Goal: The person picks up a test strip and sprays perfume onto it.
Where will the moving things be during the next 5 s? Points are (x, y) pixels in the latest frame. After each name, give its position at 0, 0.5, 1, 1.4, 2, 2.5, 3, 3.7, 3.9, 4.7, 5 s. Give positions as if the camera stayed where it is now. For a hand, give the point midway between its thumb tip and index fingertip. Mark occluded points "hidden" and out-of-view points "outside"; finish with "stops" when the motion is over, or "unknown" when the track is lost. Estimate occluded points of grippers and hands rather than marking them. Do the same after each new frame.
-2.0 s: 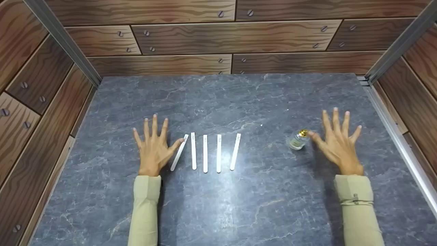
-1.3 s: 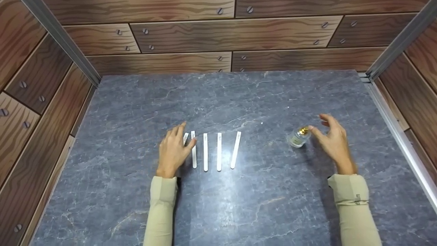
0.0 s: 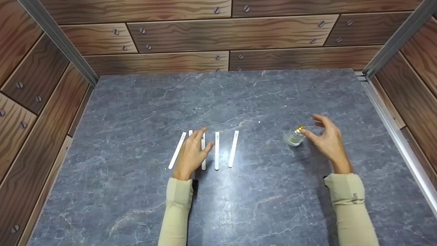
left hand: (217, 138) (222, 141) (226, 144) (230, 146) (232, 149) (237, 153) (238, 156) (238, 160) (238, 159) (238, 156) (234, 157)
right hand: (311, 126) (309, 126) (309, 128) (308, 127) (308, 125) (308, 129) (308, 130) (307, 133) stops

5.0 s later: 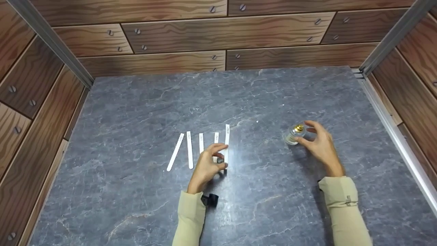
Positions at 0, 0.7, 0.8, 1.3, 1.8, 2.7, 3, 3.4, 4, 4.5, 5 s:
glass perfume bottle with gold nozzle: (293, 136) (293, 136) (293, 136) (294, 136) (296, 136) (300, 137) (301, 137) (295, 138) (290, 137) (280, 136) (272, 135)
white paper test strip: (227, 146) (224, 143) (224, 143) (226, 143) (227, 143) (230, 144) (231, 144) (233, 144) (235, 142) (237, 141) (240, 142)
left hand: (233, 158) (230, 154) (231, 154) (233, 155) (232, 155) (236, 156) (237, 156) (239, 156) (240, 154) stops
right hand: (303, 134) (302, 133) (301, 133) (302, 134) (302, 134) (300, 128) (299, 130) (298, 128) (288, 131) (279, 131) (272, 131)

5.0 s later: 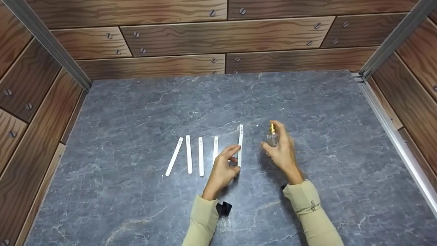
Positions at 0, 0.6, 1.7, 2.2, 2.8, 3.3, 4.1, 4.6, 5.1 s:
glass perfume bottle with gold nozzle: (272, 139) (273, 139) (282, 138) (285, 137) stops
white paper test strip: (240, 146) (240, 146) (240, 145) (239, 136) (241, 132) (239, 127) (242, 121) (242, 120) (246, 116)
left hand: (243, 160) (244, 160) (246, 159) (247, 149) (248, 145) (247, 140) (249, 135) (250, 133) (251, 126)
right hand: (272, 136) (271, 135) (282, 133) (284, 132) stops

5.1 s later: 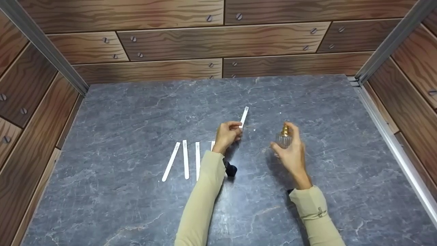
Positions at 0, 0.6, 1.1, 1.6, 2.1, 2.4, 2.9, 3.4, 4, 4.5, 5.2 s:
white paper test strip: (212, 145) (212, 145) (212, 145) (212, 145) (212, 145) (212, 145) (212, 145) (211, 164) (216, 164) (218, 146) (232, 143)
left hand: (248, 131) (243, 127) (233, 132) (224, 139) (219, 150) (217, 155) (216, 164) (216, 168) (221, 173) (227, 157) (242, 153)

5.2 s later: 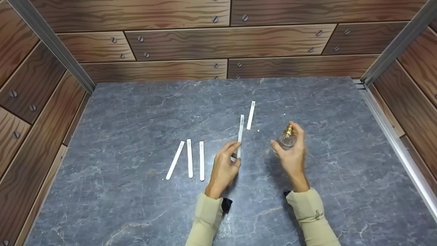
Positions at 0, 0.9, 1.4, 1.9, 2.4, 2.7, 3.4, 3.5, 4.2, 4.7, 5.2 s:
white paper test strip: (240, 137) (249, 138) (252, 138) (252, 138) (252, 138) (252, 138) (250, 139) (249, 139) (240, 132) (238, 130) (236, 127)
left hand: (245, 153) (256, 153) (258, 154) (258, 153) (258, 153) (258, 153) (256, 154) (255, 154) (247, 147) (245, 145) (244, 144)

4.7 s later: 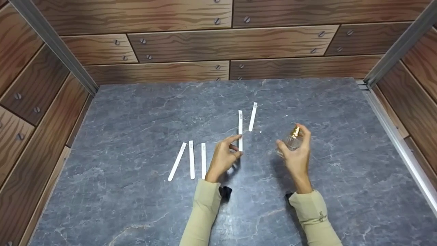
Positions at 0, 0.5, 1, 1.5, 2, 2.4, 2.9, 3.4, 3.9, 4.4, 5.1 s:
white paper test strip: (240, 132) (238, 128) (239, 126) (236, 125) (237, 118) stops
left hand: (247, 146) (246, 145) (244, 141) (244, 138) (242, 131) (238, 134) (238, 140) (234, 144) (229, 146) (224, 150) (213, 155)

